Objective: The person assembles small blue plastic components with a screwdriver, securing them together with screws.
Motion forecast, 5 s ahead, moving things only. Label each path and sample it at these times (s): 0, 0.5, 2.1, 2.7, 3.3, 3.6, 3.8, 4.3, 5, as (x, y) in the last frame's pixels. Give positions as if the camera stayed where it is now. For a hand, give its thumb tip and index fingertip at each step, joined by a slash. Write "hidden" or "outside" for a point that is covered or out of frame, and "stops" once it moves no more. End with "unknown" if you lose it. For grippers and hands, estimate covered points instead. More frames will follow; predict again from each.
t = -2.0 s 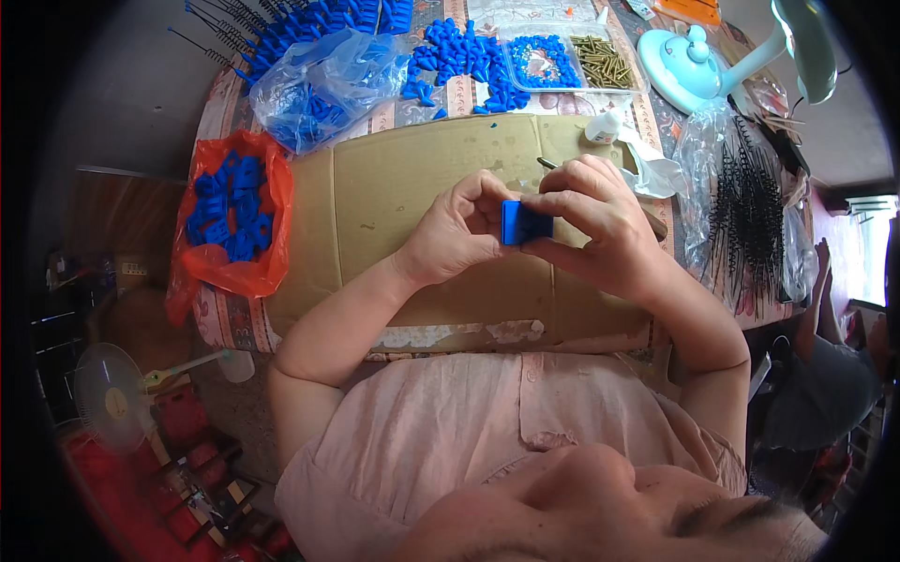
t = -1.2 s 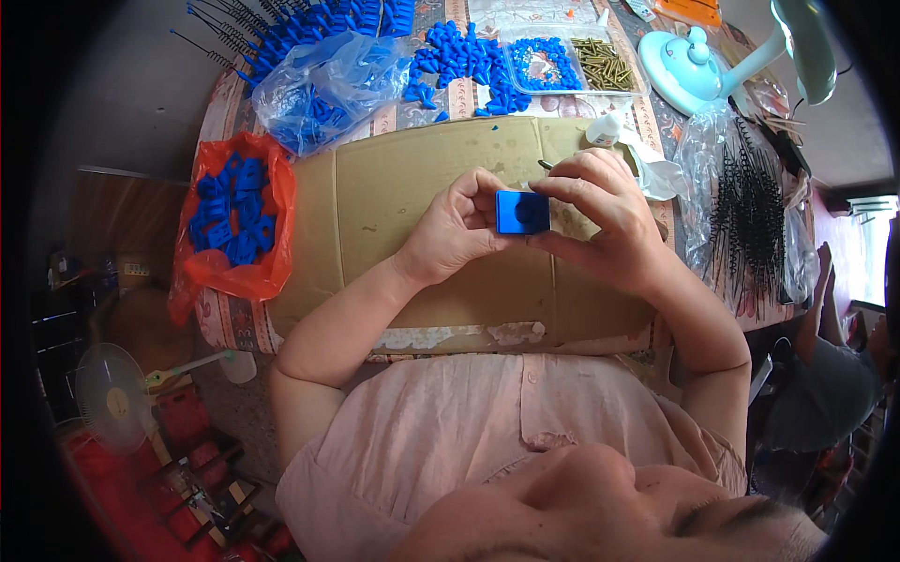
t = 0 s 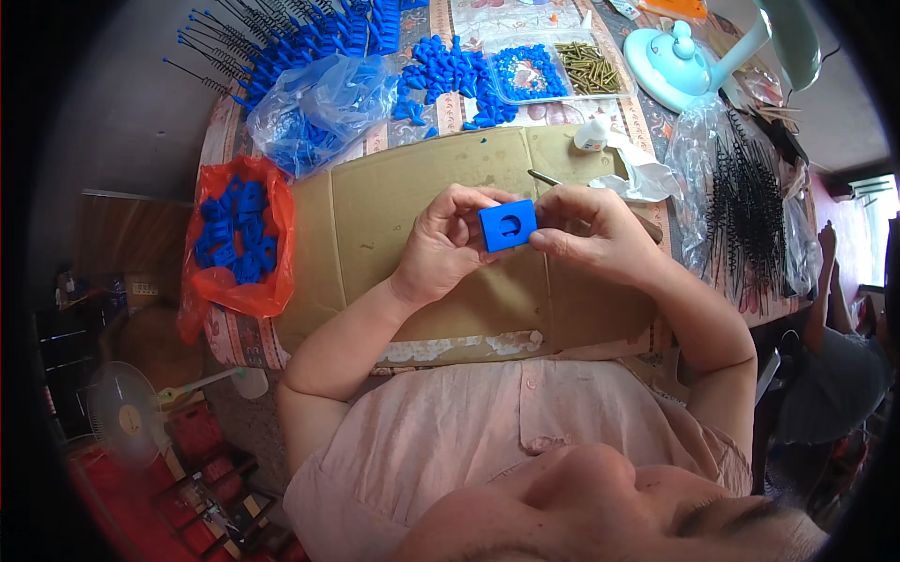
blue square plastic component: (509, 225) (514, 233) (516, 224) (510, 222) (502, 206) (507, 212) stops
left hand: (502, 254)/(491, 210) (506, 261)/(498, 225) (510, 256)/(502, 216) (507, 227)/(509, 209) (493, 217)/(484, 194) (489, 208)/(491, 193) (486, 204)/(493, 202) unknown
right hand: (534, 238)/(530, 225) (528, 239)/(532, 242) (531, 220)/(545, 235) (535, 217)/(539, 218) (519, 230)/(522, 233) (522, 222)/(529, 236) stops

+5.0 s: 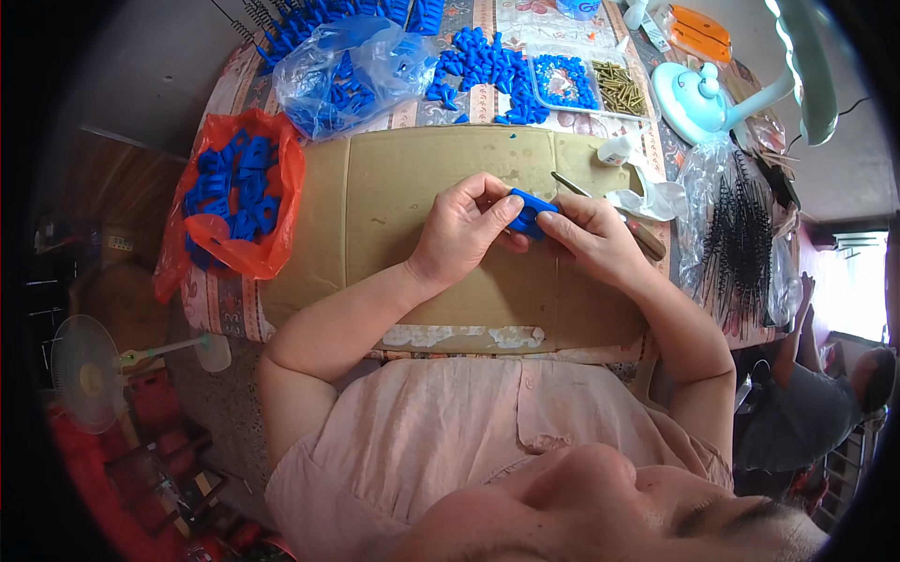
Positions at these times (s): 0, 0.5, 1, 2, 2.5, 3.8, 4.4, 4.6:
blue square plastic component: (530, 212) (531, 213) (532, 212) (543, 211) (542, 218) stops
left hand: (515, 201)/(519, 204) (517, 200)/(519, 203) (515, 201)/(520, 202) (505, 183)/(520, 204) (517, 199)/(519, 208) (528, 225)/(528, 225) stops
right hand: (541, 217)/(545, 237) (540, 219)/(536, 232) (540, 218)/(539, 230) (559, 206)/(558, 230) (556, 207)/(558, 232) (553, 235)/(567, 247) (552, 238)/(560, 250) (552, 227)/(559, 236)

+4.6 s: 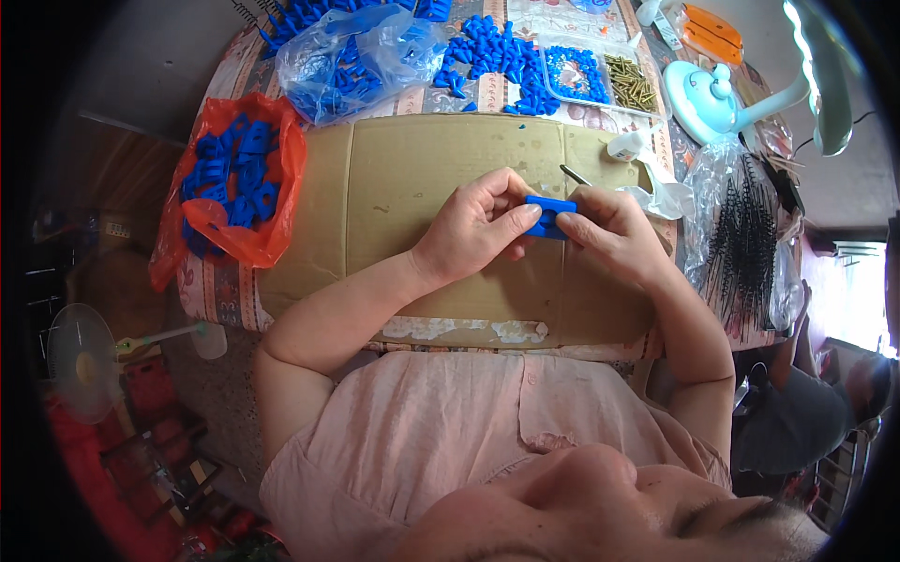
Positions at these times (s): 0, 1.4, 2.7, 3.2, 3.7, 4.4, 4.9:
blue square plastic component: (550, 218) (532, 196) (536, 200) (538, 203) (548, 216) (546, 217) (541, 220)
left hand: (536, 213)/(536, 212) (523, 192)/(519, 184) (531, 202)/(530, 191) (530, 203)/(530, 195) (538, 209)/(538, 210) (537, 209)/(541, 207) (535, 213)/(535, 213)
right hand: (560, 220)/(566, 230) (559, 218)/(548, 217) (548, 222)/(559, 233) (549, 223)/(558, 234) (557, 202)/(558, 216) (557, 211)/(559, 218) (552, 217)/(557, 222)

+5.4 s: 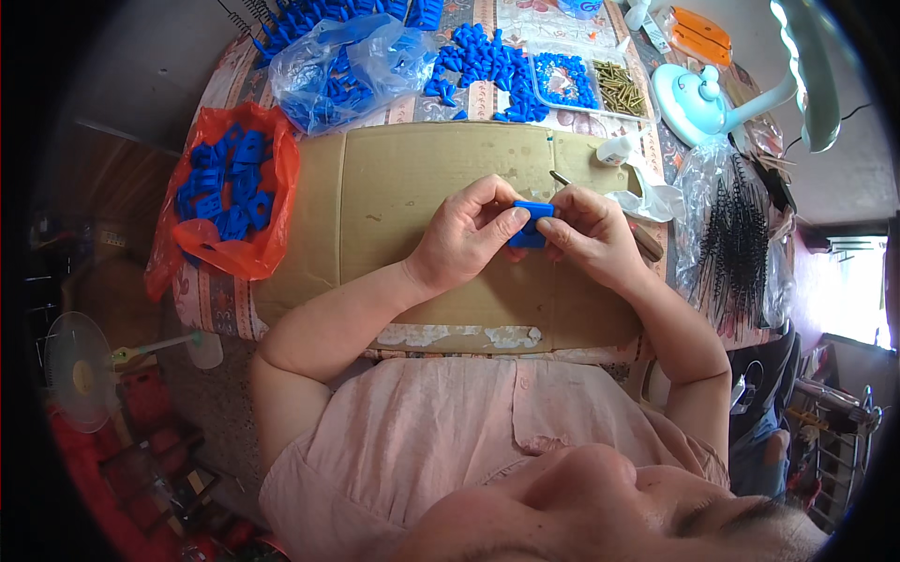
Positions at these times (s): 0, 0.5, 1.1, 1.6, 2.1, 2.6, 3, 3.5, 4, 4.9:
blue square plastic component: (530, 223) (532, 227) (540, 223) (528, 201) (531, 207) (530, 207) (530, 206) (534, 216) (534, 217) (537, 226)
left hand: (524, 213)/(523, 217) (526, 219)/(525, 221) (525, 209)/(531, 210) (523, 206)/(528, 189) (525, 218)/(527, 190) (526, 219)/(528, 190) (526, 218)/(528, 192) (530, 228)/(534, 206) (530, 221)/(532, 209) (533, 226)/(539, 217)
right hand: (540, 223)/(547, 226) (540, 219)/(545, 228) (550, 201)/(551, 222) (565, 187)/(554, 219) (540, 222)/(545, 241) (538, 224)/(546, 236) (537, 224)/(547, 236) (545, 218)/(545, 199) (543, 217)/(547, 202) (545, 228)/(551, 214)

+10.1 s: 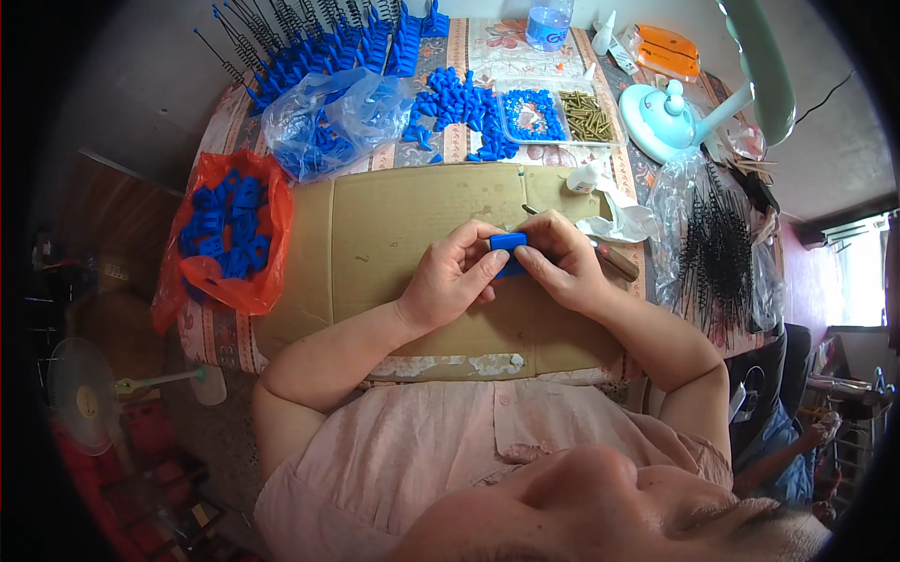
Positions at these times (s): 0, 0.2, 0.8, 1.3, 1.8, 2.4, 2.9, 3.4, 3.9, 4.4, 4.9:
left hand: (504, 254)/(506, 244) (504, 257)/(506, 245) (503, 260)/(506, 245) (504, 259)/(505, 245) (497, 252)/(501, 235) (494, 251)/(498, 230) (490, 245)/(492, 224) (494, 251)/(496, 230) (495, 254)/(499, 235) (492, 246)/(493, 227) (497, 245)/(496, 225)
right hand: (519, 252)/(519, 239) (519, 251)/(519, 238) (519, 251)/(520, 238) (518, 251)/(519, 238) (510, 244)/(512, 227) (507, 244)/(510, 228) (543, 259)/(562, 221) (686, 300)/(710, 297) (700, 291)/(719, 282) (607, 277)/(634, 270) (521, 244)/(524, 227)

